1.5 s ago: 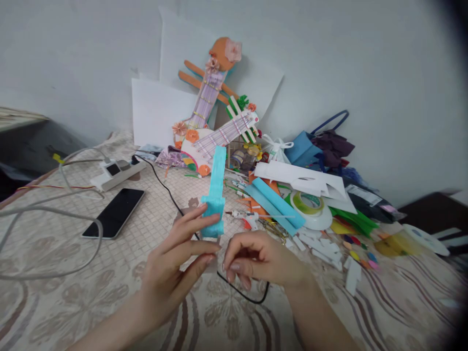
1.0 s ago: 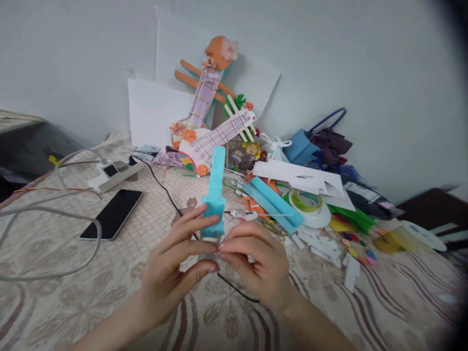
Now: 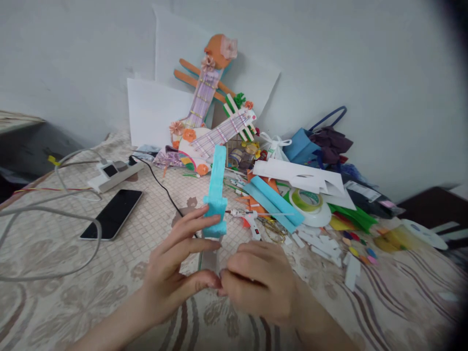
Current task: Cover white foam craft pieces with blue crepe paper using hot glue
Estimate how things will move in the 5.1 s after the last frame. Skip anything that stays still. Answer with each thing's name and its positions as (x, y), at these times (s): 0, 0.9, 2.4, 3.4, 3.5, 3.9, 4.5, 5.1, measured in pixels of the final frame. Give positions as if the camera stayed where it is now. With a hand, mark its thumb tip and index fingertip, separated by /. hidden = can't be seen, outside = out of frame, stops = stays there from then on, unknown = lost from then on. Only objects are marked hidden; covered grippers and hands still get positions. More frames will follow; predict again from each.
left hand: (220, 285)/(219, 250) (218, 305)/(217, 241) (218, 303)/(218, 233) (216, 316)/(217, 233) (216, 315)/(217, 233) (213, 320)/(215, 234) (211, 310)/(212, 232) (211, 311)/(212, 232)
right hand: (223, 281)/(226, 291) (226, 286)/(214, 282) (226, 269)/(213, 265) (221, 292)/(213, 286) (221, 295)/(213, 292) (223, 286)/(216, 283) (230, 285)/(221, 288) (229, 283)/(220, 286)

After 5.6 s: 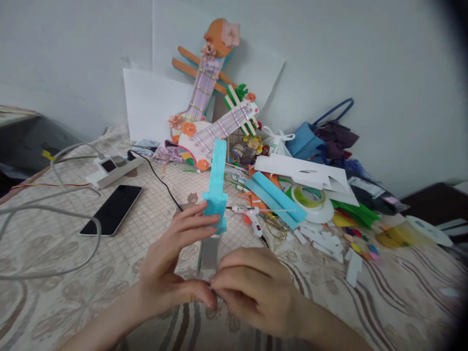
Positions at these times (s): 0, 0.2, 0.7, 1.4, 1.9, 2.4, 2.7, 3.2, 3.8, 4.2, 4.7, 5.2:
left hand: (214, 313)/(215, 232) (214, 307)/(214, 231) (211, 315)/(216, 232) (198, 245)/(215, 228) (201, 236)/(212, 221) (201, 231)/(211, 219) (201, 231)/(211, 221) (202, 232)/(211, 221) (183, 220)/(192, 231) (207, 233)/(205, 216) (204, 228)/(212, 221) (199, 227)/(208, 220)
right hand: (219, 288)/(212, 293) (223, 271)/(215, 278) (233, 261)/(219, 264) (245, 236)/(252, 254) (231, 228)/(224, 216) (221, 230)/(219, 223) (224, 231)/(216, 217) (232, 238)/(220, 226) (227, 236)/(221, 221) (240, 231)/(221, 221) (246, 236)/(234, 215) (236, 238)/(230, 225)

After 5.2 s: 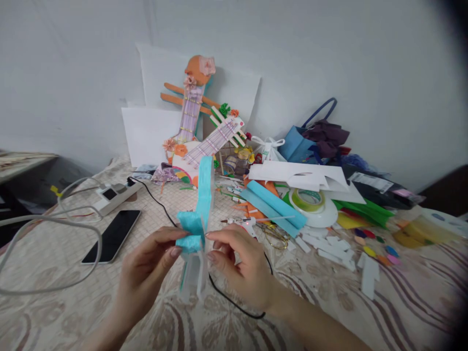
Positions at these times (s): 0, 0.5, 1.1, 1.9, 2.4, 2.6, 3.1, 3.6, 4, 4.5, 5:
white foam guitar shape with blue crepe paper edging: (198, 226) (195, 227) (193, 226) (191, 226) (187, 229) (188, 228) (191, 229) stops
left hand: (178, 247)/(185, 239) (184, 250)/(189, 239) (170, 248)/(175, 237) (173, 246)/(179, 234) (177, 251)/(185, 244) (177, 252)/(187, 243) (176, 259)/(193, 250) (185, 257)/(191, 241) (194, 253)/(196, 249) (186, 248)/(193, 241) (188, 251)/(193, 237)
right hand: (211, 255)/(206, 243) (202, 251)/(196, 242) (211, 244)/(199, 246) (202, 249)/(192, 235) (199, 259)/(187, 251) (205, 258)/(190, 243) (207, 261)/(191, 246) (212, 257)/(195, 246) (216, 256)/(201, 245) (212, 256)/(201, 247) (217, 254)/(203, 245)

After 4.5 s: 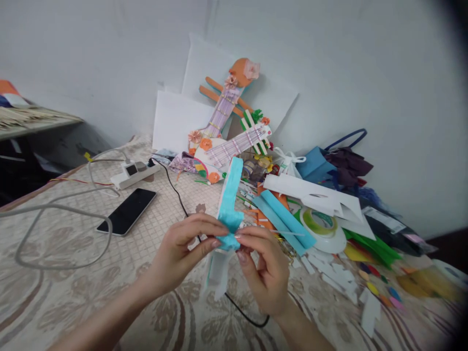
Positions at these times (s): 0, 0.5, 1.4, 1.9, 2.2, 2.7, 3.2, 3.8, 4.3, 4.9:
left hand: (220, 241)/(230, 235) (220, 244)/(227, 231) (213, 242)/(211, 245) (206, 236)/(215, 236) (210, 240)/(205, 244) (212, 237)/(212, 242) (218, 232)/(229, 234) (219, 233)/(229, 237) (219, 248)/(235, 236) (229, 250)/(233, 229)
right hand: (241, 255)/(235, 243) (244, 254)/(238, 242) (252, 253)/(241, 244) (252, 253)/(242, 243) (252, 254)/(242, 245) (253, 252)/(243, 243) (255, 253)/(244, 244) (254, 254)/(244, 243) (250, 256)/(240, 242) (241, 254)/(238, 240)

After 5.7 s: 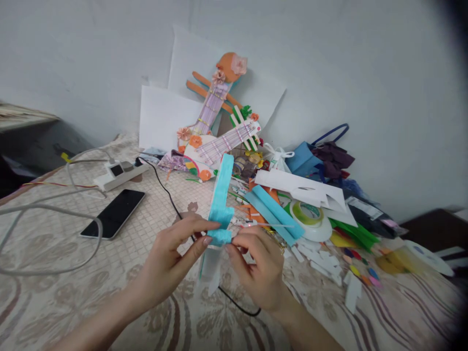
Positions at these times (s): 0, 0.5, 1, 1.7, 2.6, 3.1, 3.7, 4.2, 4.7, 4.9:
white foam guitar shape with blue crepe paper edging: (218, 220) (217, 220) (218, 218) (226, 219) (226, 221) (223, 223) (228, 222) (230, 224) (223, 222) (215, 220)
left hand: (208, 239)/(220, 230) (211, 238)/(221, 229) (212, 228)/(218, 220) (223, 226)/(236, 223) (220, 239)/(235, 234) (223, 242)/(236, 234) (223, 249)/(235, 231) (218, 231)/(228, 223) (217, 218)/(220, 210) (203, 217)/(202, 209)
right hand: (231, 247)/(231, 250) (241, 255)/(233, 256) (241, 247)/(242, 239) (251, 243)/(242, 228) (229, 266)/(231, 264) (251, 252)/(239, 238) (250, 250)/(241, 242) (260, 241)/(248, 213) (271, 238)/(256, 211) (255, 238)/(244, 223)

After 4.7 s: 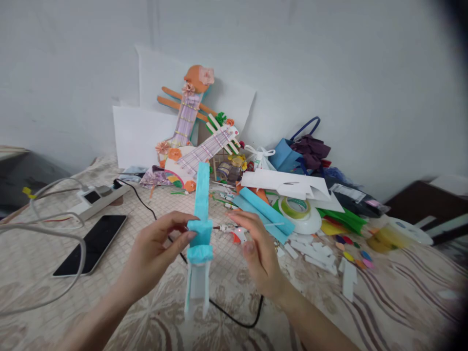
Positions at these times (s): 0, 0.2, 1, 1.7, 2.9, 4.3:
white foam guitar shape with blue crepe paper edging: (200, 236) (193, 235) (179, 238) (216, 227) (175, 229) (180, 250)
left hand: (193, 233)/(196, 224) (177, 235)/(177, 226) (145, 220)/(144, 213) (197, 219)/(203, 212) (175, 231)/(178, 224) (234, 283)/(236, 259)
right hand: (245, 245)/(230, 220) (233, 246)/(221, 233) (235, 252)/(233, 265) (243, 274)/(237, 253) (218, 305)/(206, 289) (232, 262)/(233, 282)

